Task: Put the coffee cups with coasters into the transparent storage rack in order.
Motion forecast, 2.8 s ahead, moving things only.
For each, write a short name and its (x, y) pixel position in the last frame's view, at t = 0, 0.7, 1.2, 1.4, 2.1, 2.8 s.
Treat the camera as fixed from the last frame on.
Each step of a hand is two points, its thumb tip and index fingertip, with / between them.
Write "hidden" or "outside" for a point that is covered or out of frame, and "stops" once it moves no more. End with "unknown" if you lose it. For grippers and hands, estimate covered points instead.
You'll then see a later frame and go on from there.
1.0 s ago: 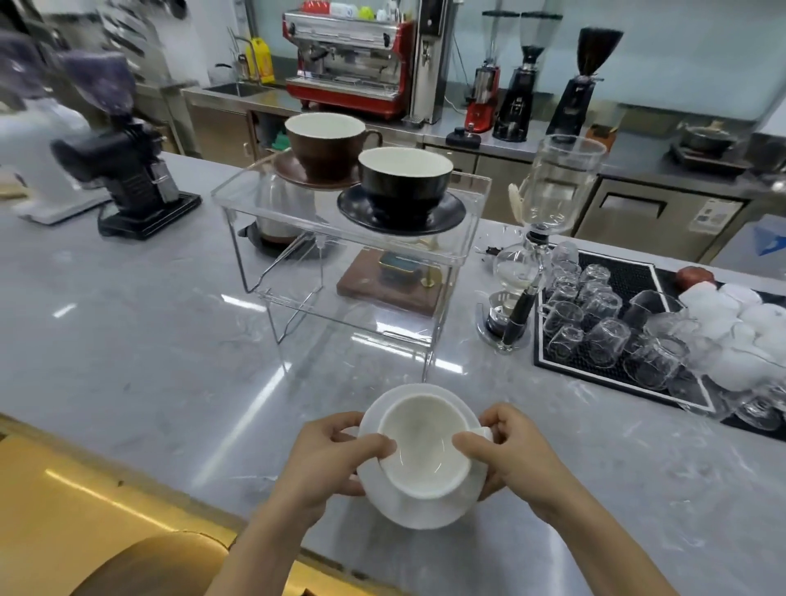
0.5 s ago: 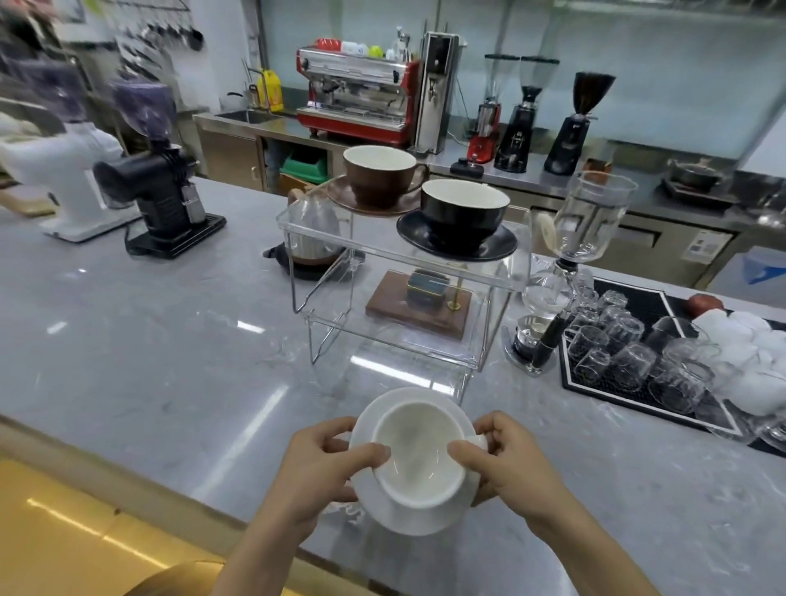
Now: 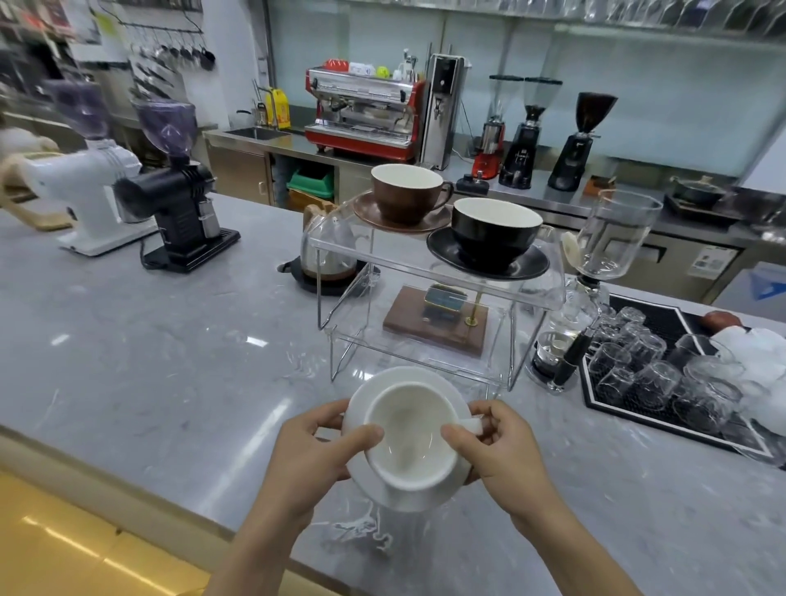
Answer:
white coffee cup with saucer: (410, 439) (394, 374) (411, 322) (415, 307) (423, 304) (423, 300)
left hand: (379, 440)/(369, 405) (368, 366)/(352, 343) (392, 292)/(364, 289) (402, 270)/(384, 279) (415, 270)/(401, 279) (395, 267)/(392, 287)
right hand: (441, 431)/(457, 417) (424, 365)/(436, 350) (444, 301)/(460, 301) (443, 282)/(459, 289) (446, 288)/(455, 300) (467, 292)/(463, 292)

